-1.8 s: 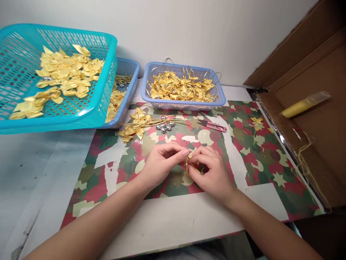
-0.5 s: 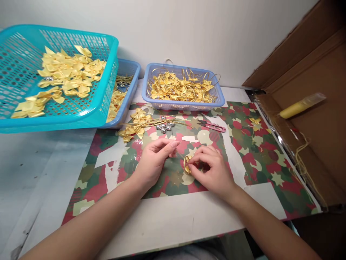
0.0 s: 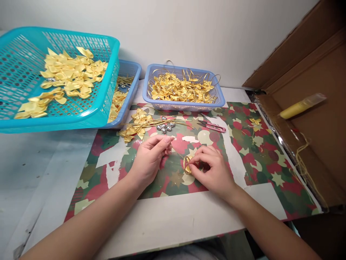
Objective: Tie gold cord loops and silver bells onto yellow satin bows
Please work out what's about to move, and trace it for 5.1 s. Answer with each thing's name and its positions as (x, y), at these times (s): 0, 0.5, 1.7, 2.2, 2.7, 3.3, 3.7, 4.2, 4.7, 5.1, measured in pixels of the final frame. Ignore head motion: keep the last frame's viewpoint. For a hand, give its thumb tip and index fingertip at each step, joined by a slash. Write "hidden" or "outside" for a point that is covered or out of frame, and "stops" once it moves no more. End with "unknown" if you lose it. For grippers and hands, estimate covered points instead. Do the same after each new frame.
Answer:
yellow satin bow with gold cord loop: (188, 165) (188, 165) (190, 162) (191, 163) (194, 161) stops
pink thread snips: (212, 126) (212, 126) (212, 126) (212, 126) (212, 126) (213, 129) (207, 154) (200, 157) (206, 151) (208, 143)
left hand: (173, 136)/(173, 142) (169, 135)/(169, 141) (171, 136)/(167, 144) (169, 134)/(167, 141) (170, 135)/(169, 140) (170, 134)/(170, 138) (169, 133)/(170, 138) (170, 133)/(171, 139) (168, 132)/(168, 137) (171, 147)/(168, 154)
right hand: (192, 164)/(190, 169) (192, 164)/(192, 170) (198, 164)/(201, 169) (197, 164)/(202, 168) (212, 141)/(211, 142) (219, 130)/(215, 129) (211, 155)/(216, 157) (201, 158)/(214, 161) (206, 151)/(214, 153) (206, 143)/(209, 141)

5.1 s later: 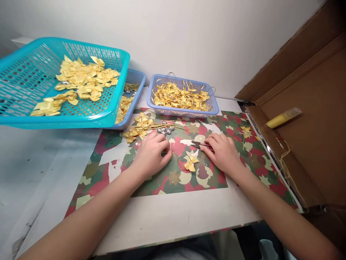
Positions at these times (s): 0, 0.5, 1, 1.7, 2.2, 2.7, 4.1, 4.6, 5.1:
yellow satin bow with gold cord loop: (190, 162) (187, 167) (192, 156) (189, 159) (191, 161) (192, 159) (191, 159) (189, 161) (183, 162)
left hand: (171, 149)/(167, 155) (170, 148)/(167, 150) (194, 170)/(179, 168) (183, 161)/(178, 169) (186, 160)/(179, 175) (187, 164)/(188, 164) (184, 160)/(182, 169) (188, 165)/(184, 167) (179, 157)/(172, 158)
right hand: (202, 146)/(205, 145) (189, 161)/(195, 168) (196, 151)/(198, 166) (193, 159)/(198, 171) (196, 162)/(205, 175) (195, 160)/(196, 176) (195, 160)/(199, 174) (195, 163)/(198, 176) (200, 148)/(204, 147)

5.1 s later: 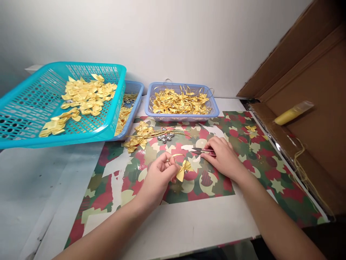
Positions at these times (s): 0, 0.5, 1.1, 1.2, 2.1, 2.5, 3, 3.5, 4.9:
yellow satin bow with gold cord loop: (183, 170) (186, 168) (188, 170) (188, 169) (189, 168) (189, 166) (186, 165) (183, 154) hidden
pink thread snips: (205, 151) (210, 146) (202, 166) (202, 166) (198, 167) (215, 153) (210, 145) (205, 144) (209, 147)
left hand: (179, 165)/(172, 167) (182, 166)/(182, 164) (186, 167)/(187, 165) (188, 167)/(186, 165) (188, 168)/(183, 167) (186, 166)/(180, 164) (185, 165)/(182, 163) (182, 153)/(181, 157) (160, 160)/(163, 157)
right hand: (203, 153)/(207, 152) (210, 147)/(209, 148) (203, 170)/(201, 167) (202, 170)/(200, 167) (198, 169)/(198, 168) (217, 155)/(212, 155) (208, 146)/(208, 144) (202, 146)/(202, 145) (181, 166)/(184, 165)

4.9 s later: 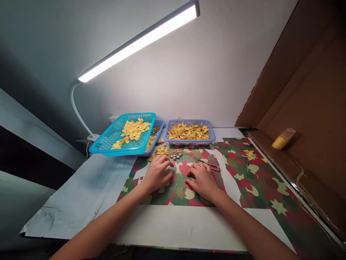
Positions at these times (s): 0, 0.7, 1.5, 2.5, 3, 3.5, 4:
needle with yellow thread: hidden (181, 173) (175, 172) (179, 177) (185, 173) (188, 177) (184, 173)
left hand: (170, 171)/(172, 169) (180, 172)/(176, 175) (176, 164)/(173, 168) (170, 173)/(172, 173) (185, 164)/(189, 172) (189, 181)/(189, 181) (181, 165)/(185, 174)
right hand: (186, 179)/(188, 178) (186, 176)/(186, 179) (176, 183)/(174, 184) (190, 175)/(191, 181) (191, 172)/(189, 176) (191, 175)/(190, 179) (191, 175)/(191, 181)

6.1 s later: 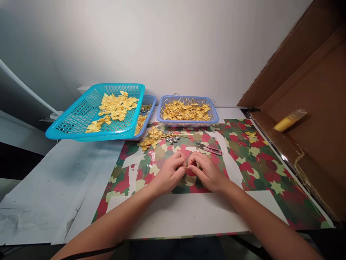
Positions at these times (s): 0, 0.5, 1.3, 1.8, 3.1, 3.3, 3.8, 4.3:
left hand: (187, 164)/(182, 174) (184, 164)/(180, 169) (184, 166)/(182, 172) (183, 157)/(178, 167) (184, 157)/(178, 166) (184, 157)/(177, 166) (188, 161)/(182, 171) (188, 161)/(182, 171)

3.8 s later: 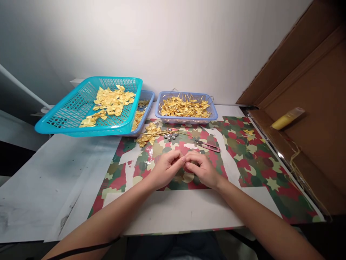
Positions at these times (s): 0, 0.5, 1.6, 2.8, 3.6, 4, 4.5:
pink thread snips: (207, 146) (207, 146) (207, 146) (207, 146) (206, 146) (195, 152) (192, 154)
needle with yellow thread: (185, 161) (185, 161) (184, 167) (189, 162) (187, 157) (179, 150) (182, 154)
left hand: (186, 157)/(180, 168) (186, 158)/(179, 167) (183, 165)/(172, 173) (182, 168)/(180, 162) (185, 159)/(183, 172) (178, 151)/(181, 161) (181, 154)/(181, 165)
right hand: (185, 163)/(188, 172) (189, 165)/(190, 173) (188, 166)/(191, 173) (193, 159)/(192, 164) (204, 146)/(207, 146) (196, 153)/(195, 155) (193, 156)/(193, 158)

